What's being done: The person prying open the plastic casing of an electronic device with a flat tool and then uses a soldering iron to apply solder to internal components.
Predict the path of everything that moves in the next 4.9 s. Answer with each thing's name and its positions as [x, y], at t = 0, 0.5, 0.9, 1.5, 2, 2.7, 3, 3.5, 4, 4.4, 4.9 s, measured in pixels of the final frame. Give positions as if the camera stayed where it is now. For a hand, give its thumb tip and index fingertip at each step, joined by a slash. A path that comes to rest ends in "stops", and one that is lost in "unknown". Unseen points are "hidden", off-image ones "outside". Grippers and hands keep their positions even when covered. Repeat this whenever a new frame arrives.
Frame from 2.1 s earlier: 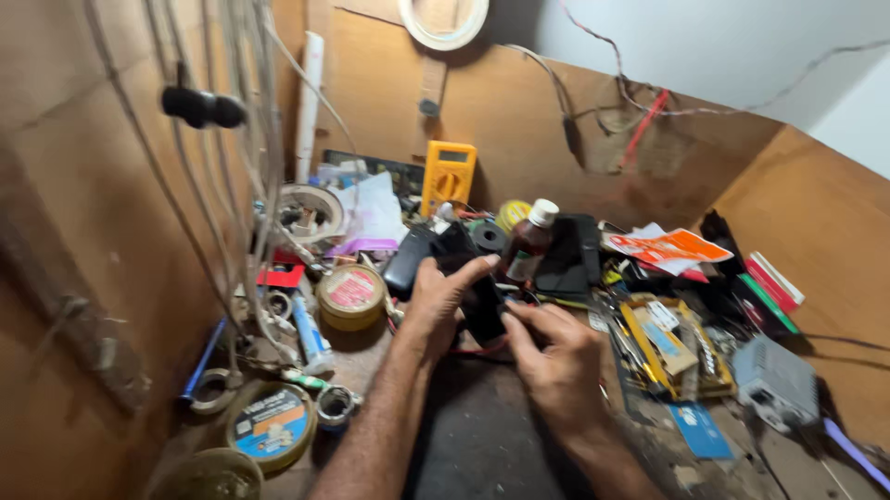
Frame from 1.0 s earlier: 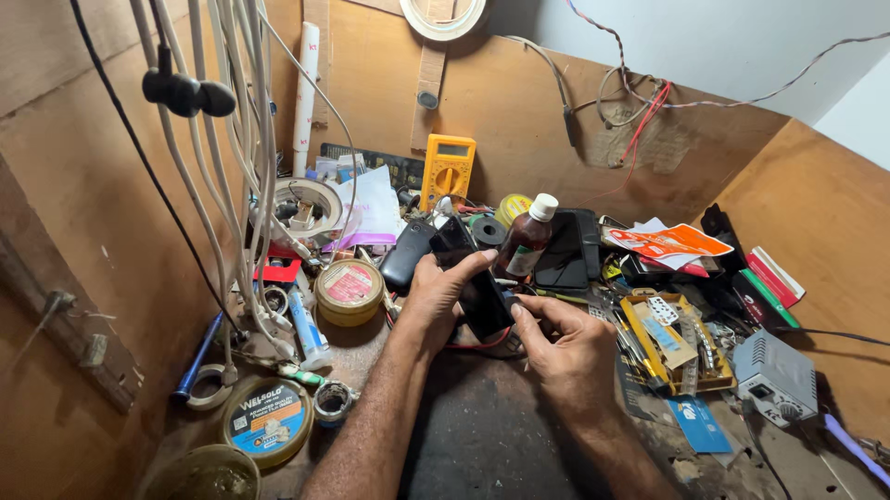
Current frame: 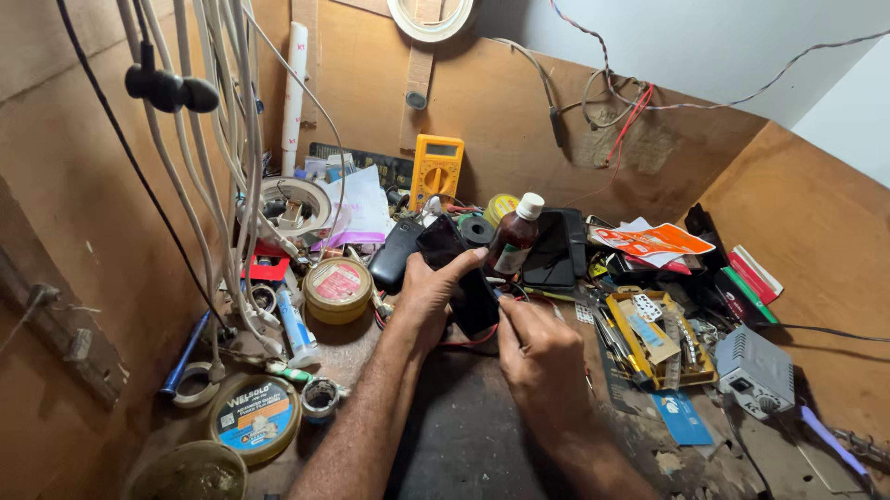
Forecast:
flat metal pry tool: [501, 296] [502, 297] [498, 294] [503, 296] [529, 307] [563, 322] [529, 325] [517, 313] stops
left hand: [481, 251]/[460, 245] [478, 250]/[443, 254] [480, 253]/[472, 250] [480, 254]/[471, 255] [481, 254]/[470, 253] [466, 241]/[462, 236] [469, 250]/[462, 242] [469, 253]/[432, 225] stops
right hand: [500, 317]/[502, 298] [502, 304]/[503, 293] [503, 308]/[502, 297] [505, 297]/[505, 291] [499, 311]/[500, 303] [563, 285]/[554, 287] [524, 316]/[517, 292] [501, 311]/[503, 286] [500, 311]/[503, 287] [498, 312]/[502, 288] [518, 319]/[501, 301]

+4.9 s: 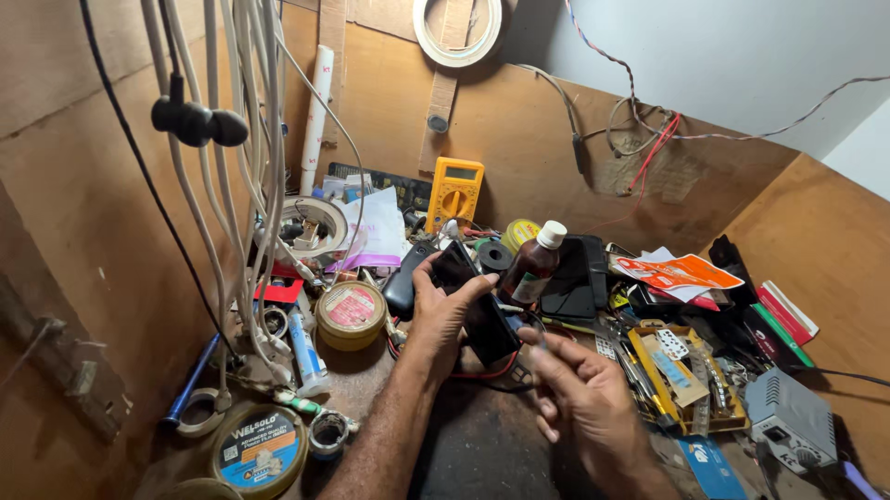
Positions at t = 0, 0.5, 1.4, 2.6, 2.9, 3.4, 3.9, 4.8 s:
flat metal pry tool: [540, 344] [554, 361] [523, 328] [516, 329] stops
right hand: [537, 355]/[519, 333] [558, 345]/[539, 332] [526, 334]/[525, 319] [520, 340]/[519, 323] [521, 324]/[517, 320] [523, 328]/[520, 327] [519, 338]/[521, 323] [520, 337]/[522, 325]

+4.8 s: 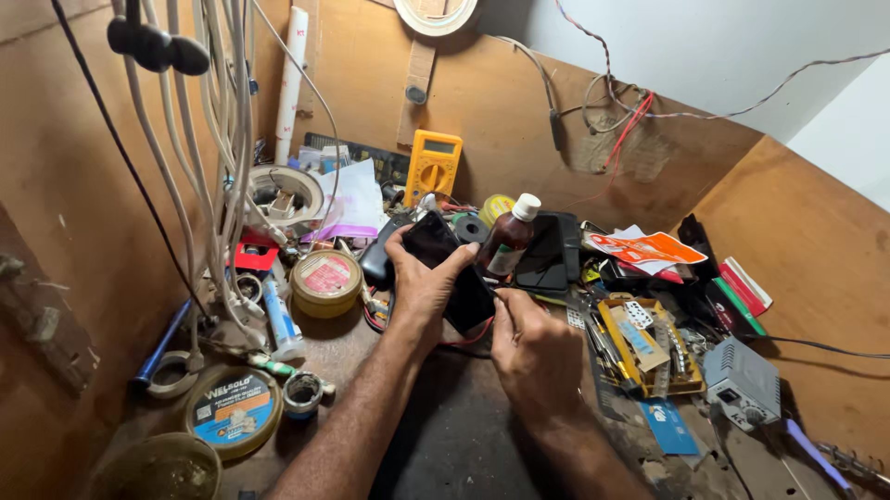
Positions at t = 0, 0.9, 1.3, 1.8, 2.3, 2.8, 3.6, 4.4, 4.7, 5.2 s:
black smartphone: [449, 272] [451, 271] [456, 271] [459, 272] [504, 259] [470, 280] [444, 291] [452, 298] stops
flat metal pry tool: [494, 292] [498, 290] [523, 328] [522, 319] [597, 256] [553, 225] [497, 309] [437, 238] stops
left hand: [472, 249]/[412, 227] [465, 249]/[418, 226] [465, 254]/[432, 220] [464, 246]/[427, 226] [426, 206]/[489, 230] [470, 235]/[495, 279] [403, 211]/[424, 239] [401, 220]/[428, 243] [403, 220]/[428, 241] [408, 222]/[441, 234]
right hand: [497, 304]/[499, 293] [506, 296]/[501, 294] [517, 305]/[509, 299] [489, 327]/[500, 306] [561, 270]/[561, 262] [517, 238]/[514, 227] [470, 320]/[482, 305] [441, 244]/[439, 235] [441, 242]/[440, 232] [441, 242]/[441, 226]

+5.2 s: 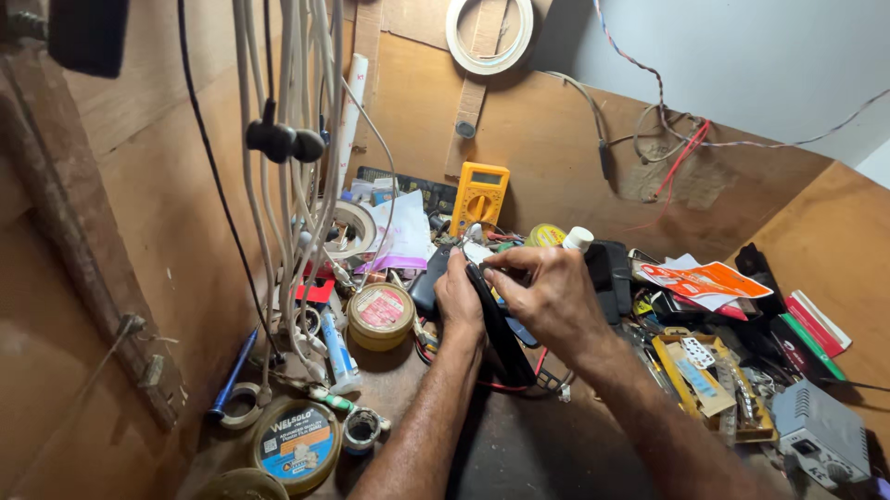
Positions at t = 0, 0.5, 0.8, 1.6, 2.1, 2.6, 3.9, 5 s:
right hand: [489, 277]/[488, 260] [487, 276]/[487, 272] [489, 280]/[487, 283] [498, 278]/[495, 271] [495, 281]/[495, 271] [491, 281]/[490, 272] [493, 280]/[488, 277] [487, 281]/[485, 282]

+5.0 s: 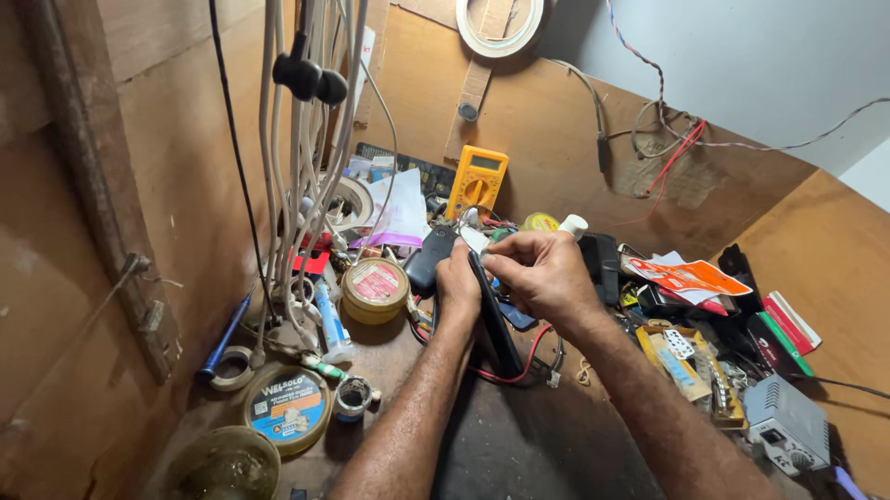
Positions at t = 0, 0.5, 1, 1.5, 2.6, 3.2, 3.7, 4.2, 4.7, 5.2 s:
black smartphone: [494, 315] [497, 316] [495, 316] [497, 315] [494, 316] [506, 353] [590, 272] [497, 284] [493, 292] [496, 294]
flat metal pry tool: [483, 256] [488, 256] [488, 274] [531, 285] [557, 306] [574, 282] [683, 295] [561, 335] [548, 326] [543, 321]
left hand: [458, 241]/[485, 264] [459, 243]/[486, 267] [460, 239]/[479, 265] [452, 234]/[482, 266] [468, 231]/[489, 260] [565, 301]/[558, 313] [506, 221]/[542, 265] [498, 230]/[487, 228] [504, 235]/[488, 238] [498, 230]/[486, 246]
right hand: [489, 261]/[486, 263] [493, 257]/[494, 248] [491, 277]/[490, 268] [518, 289]/[516, 281] [527, 318]/[531, 292] [543, 304]/[541, 294] [641, 279]/[646, 287] [518, 327]/[530, 323] [548, 336]/[543, 319] [543, 329]/[544, 315]

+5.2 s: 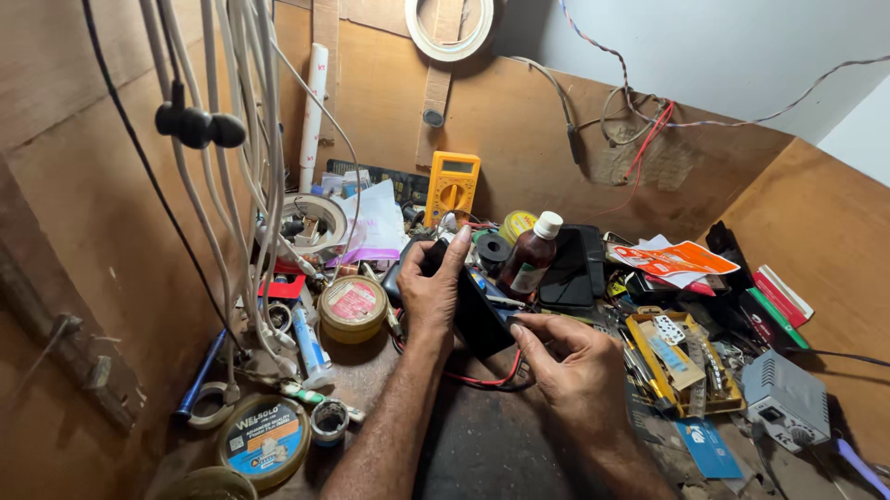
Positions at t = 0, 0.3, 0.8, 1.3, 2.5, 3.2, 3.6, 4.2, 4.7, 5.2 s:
flat metal pry tool: [516, 324] [511, 321] [511, 320] [510, 313] [505, 309] [505, 307] [500, 313] [502, 317] [500, 311] [494, 307]
left hand: [464, 236]/[455, 253] [462, 236]/[452, 255] [464, 237]/[453, 254] [464, 241]/[451, 258] [458, 242]/[442, 263] [451, 243]/[438, 264] stops
right hand: [517, 332]/[517, 317] [515, 330]/[518, 314] [516, 328]/[518, 314] [515, 326]/[516, 313] [511, 318]/[508, 309] [510, 319]/[510, 314] [505, 319]/[503, 321] [508, 329]/[508, 319] [501, 320]/[502, 309] [498, 324]/[498, 306]

